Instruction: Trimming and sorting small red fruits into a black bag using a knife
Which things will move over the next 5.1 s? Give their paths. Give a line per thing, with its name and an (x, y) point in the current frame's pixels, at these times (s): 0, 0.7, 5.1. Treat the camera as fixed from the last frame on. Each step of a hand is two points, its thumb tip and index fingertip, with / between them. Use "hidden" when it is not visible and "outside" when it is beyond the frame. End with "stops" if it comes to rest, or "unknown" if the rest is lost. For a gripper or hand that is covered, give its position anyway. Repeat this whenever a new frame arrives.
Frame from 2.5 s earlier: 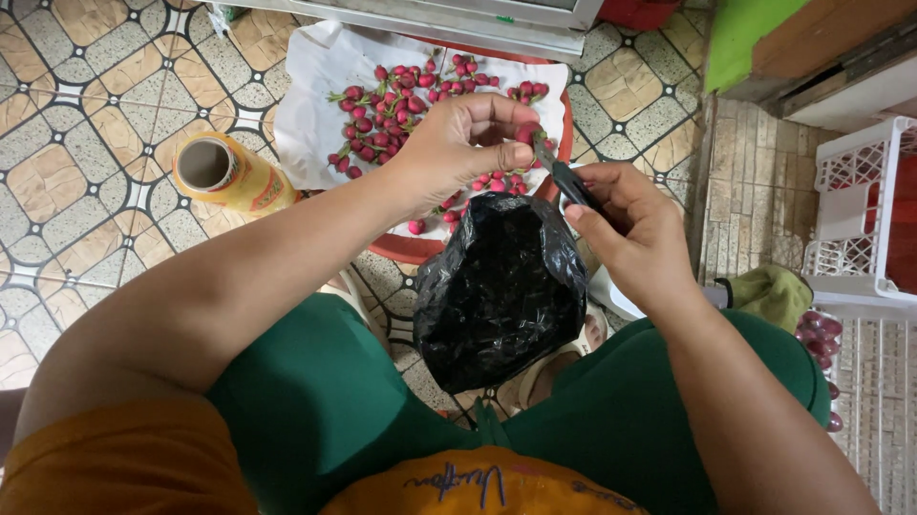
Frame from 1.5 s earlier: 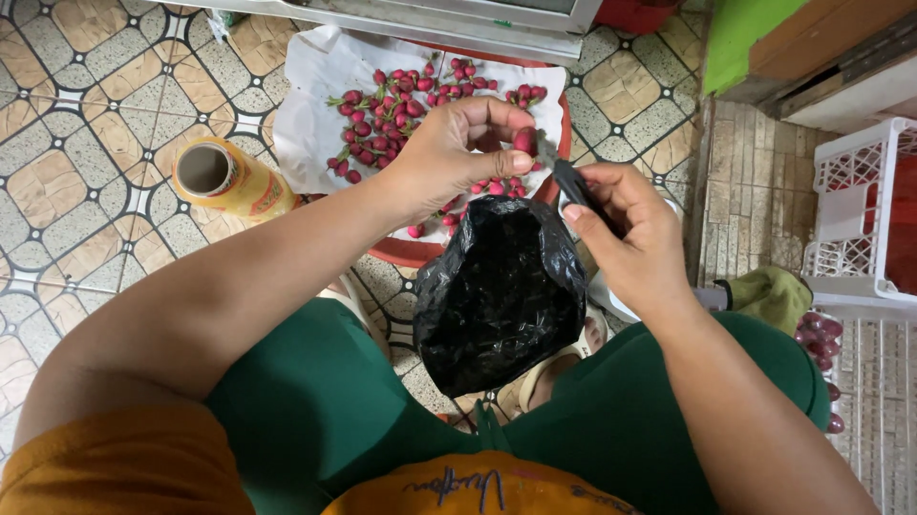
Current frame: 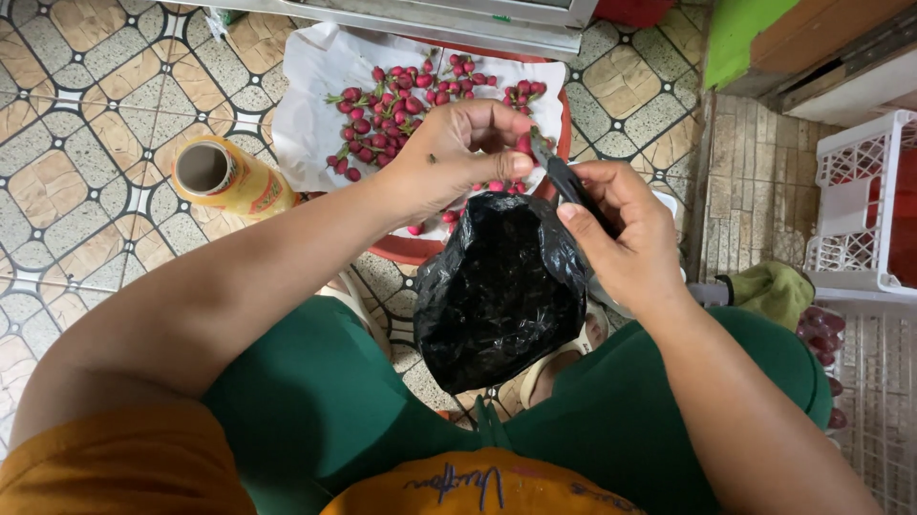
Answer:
black-handled knife: (565, 180) (587, 208) (828, 216)
small red radish: (523, 145) (480, 108) hidden
left hand: (533, 167)/(531, 133) (486, 127)/(492, 107) (514, 120)/(527, 88)
right hand: (565, 203)/(568, 174) (579, 229)/(583, 203) (863, 186)/(827, 159)

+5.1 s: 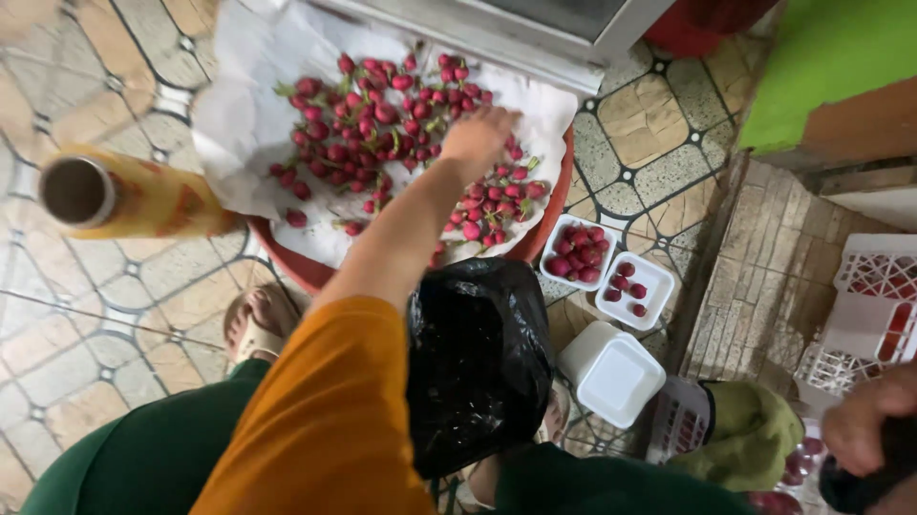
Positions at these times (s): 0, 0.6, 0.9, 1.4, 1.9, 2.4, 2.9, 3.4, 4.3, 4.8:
black-handled knife: (864, 479) (677, 500) outside (478, 461) (488, 380) (472, 412) (482, 404) (455, 420) (581, 441) (736, 260)
small red radish: hidden (468, 276) (405, 419) (404, 399) (447, 311) (438, 356) (447, 370) (430, 380) (500, 421) (694, 274)
left hand: (496, 150)/(518, 114) (473, 308)/(479, 268) (411, 467)/(430, 387) (413, 446)/(422, 365) (466, 348)/(460, 299) (454, 393)/(465, 340) (458, 405)/(467, 353) (436, 422)/(441, 362) (488, 433)/(517, 346) (401, 270)/(410, 237)
right hand: outside/(885, 397) (673, 476)/(704, 413) outside/(526, 499) (472, 480)/(484, 446) (485, 410)/(500, 390) (470, 435)/(484, 409) (483, 431)/(499, 408) (458, 443)/(460, 420) (508, 443)/(565, 413) (689, 272)/(730, 245)

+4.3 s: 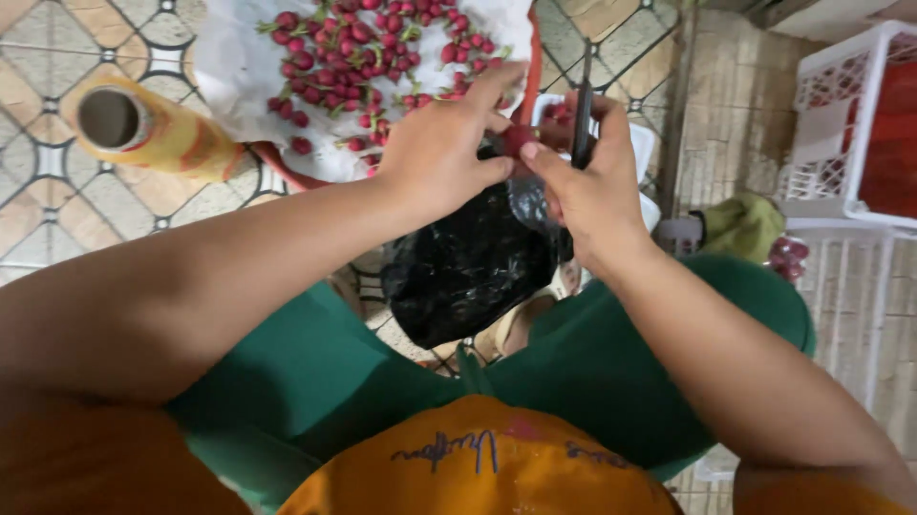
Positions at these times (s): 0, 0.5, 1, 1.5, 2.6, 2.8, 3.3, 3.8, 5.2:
black-handled knife: (583, 122) (695, 64) (646, 115) (664, 110) (680, 92) (684, 95) (695, 87) (686, 16) (488, 165)
small red radish: (519, 140) (663, 90) hidden hidden hidden hidden hidden hidden hidden
small red radish: hidden hidden hidden hidden hidden hidden hidden (480, 33) (446, 127)
left hand: (511, 167)/(520, 65) (416, 54)/(416, 35) (417, 59)/(415, 66) (413, 90)/(421, 93) (392, 63)/(406, 31) (394, 54)/(407, 31) (380, 37)/(377, 7) (479, 23)/(493, 44) (442, 142)/(455, 103)
right hand: (529, 140)/(567, 112) (657, 85)/(689, 55) (630, 138)/(652, 114) (647, 125)/(671, 100) (666, 107)/(688, 93) (674, 111)/(694, 92) (682, 108)/(703, 87) outside (498, 189)/(481, 169)

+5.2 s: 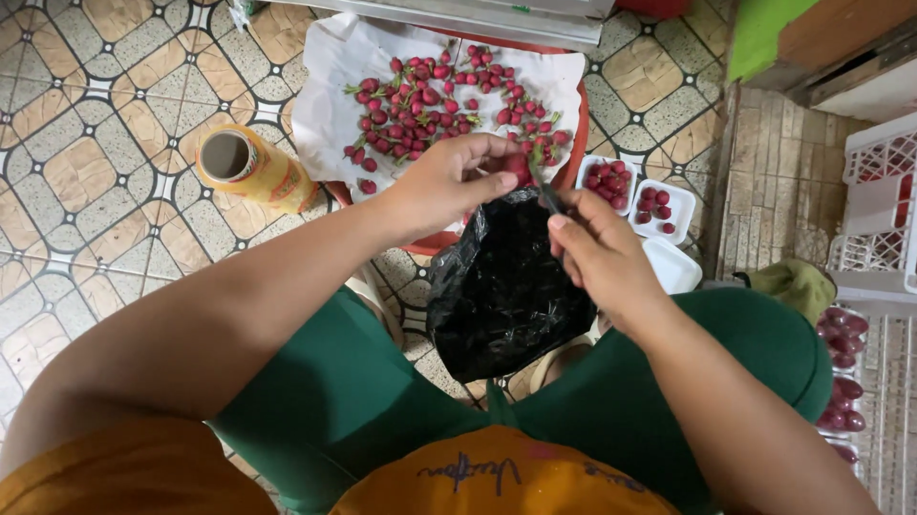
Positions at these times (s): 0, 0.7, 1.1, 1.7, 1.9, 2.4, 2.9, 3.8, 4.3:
black-handled knife: (549, 200) (538, 239) (534, 261) (542, 273) (583, 267) (594, 251) (716, 142) (694, 200) (706, 185)
small red radish: (516, 167) (506, 208) (506, 230) (511, 249) (516, 247) (541, 259) (700, 170) (672, 211) hidden
left hand: (512, 178)/(524, 149) (514, 224)/(517, 196) (516, 247)/(519, 222) (515, 266)/(521, 242) (514, 258)/(525, 225) (537, 267)/(537, 223) (491, 188)/(502, 173) (431, 113)/(436, 118) (424, 108)/(434, 90)
right hand: (556, 220)/(542, 204) (545, 260)/(530, 248) (541, 282)/(522, 269) (549, 289)/(527, 279) (551, 283)/(572, 244) (545, 266)/(589, 222) (693, 175)/(714, 127) (672, 208)/(703, 194) (700, 194)/(715, 179)

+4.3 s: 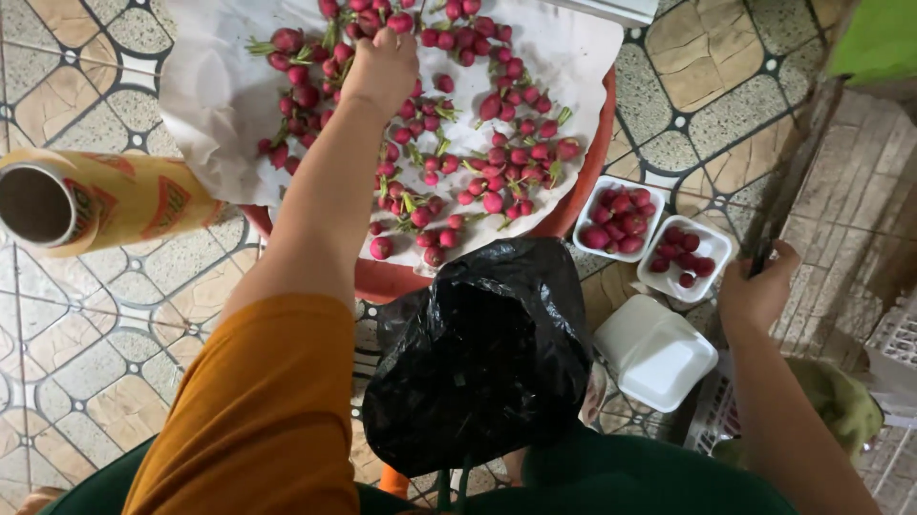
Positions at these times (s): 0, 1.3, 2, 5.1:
black-handled knife: (761, 253) outside outside hidden
left hand: (381, 83)/(396, 55) outside outside (417, 47)/(396, 32)
right hand: (749, 264)/(775, 247) outside outside unknown

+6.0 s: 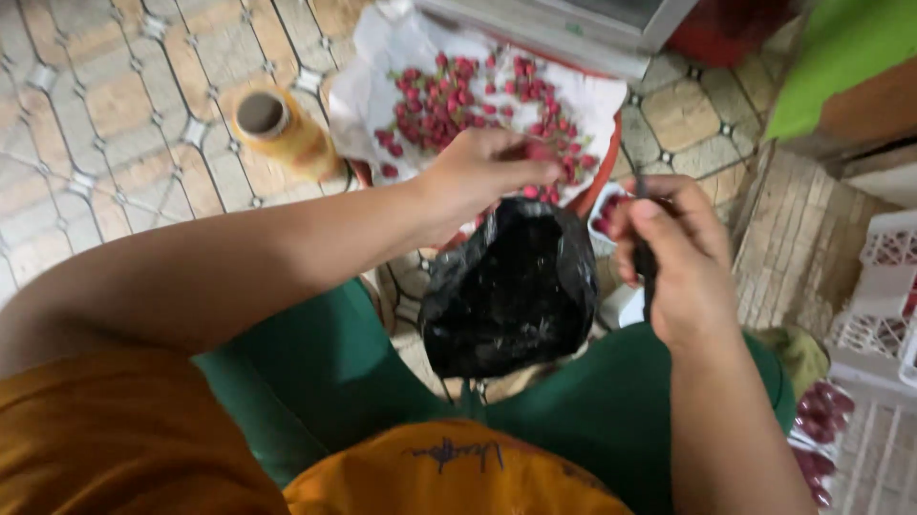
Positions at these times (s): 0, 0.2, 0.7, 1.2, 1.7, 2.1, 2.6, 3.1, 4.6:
black-handled knife: (643, 246) (576, 223) (551, 232) (547, 225) (549, 227) (566, 237) (584, 259) (760, 156) (713, 249)
small red radish: (539, 152) (510, 199) (512, 186) (511, 190) (518, 203) (514, 214) (536, 255) (713, 173) hidden
left hand: (559, 173)/(550, 157) (525, 222)/(520, 184) (526, 214)/(529, 173) (522, 217)/(528, 175) (533, 232)/(543, 193) (517, 238)/(534, 191) (531, 276)/(551, 219) (541, 228)/(543, 174) (487, 102)/(503, 86)
right hand: (640, 208)/(637, 198) (585, 237)/(579, 221) (554, 247)/(550, 227) (553, 240)/(550, 220) (555, 241)/(551, 200) (571, 259)/(564, 214) (542, 280)/(579, 198) (702, 193)/(722, 158) (705, 255)/(721, 241)

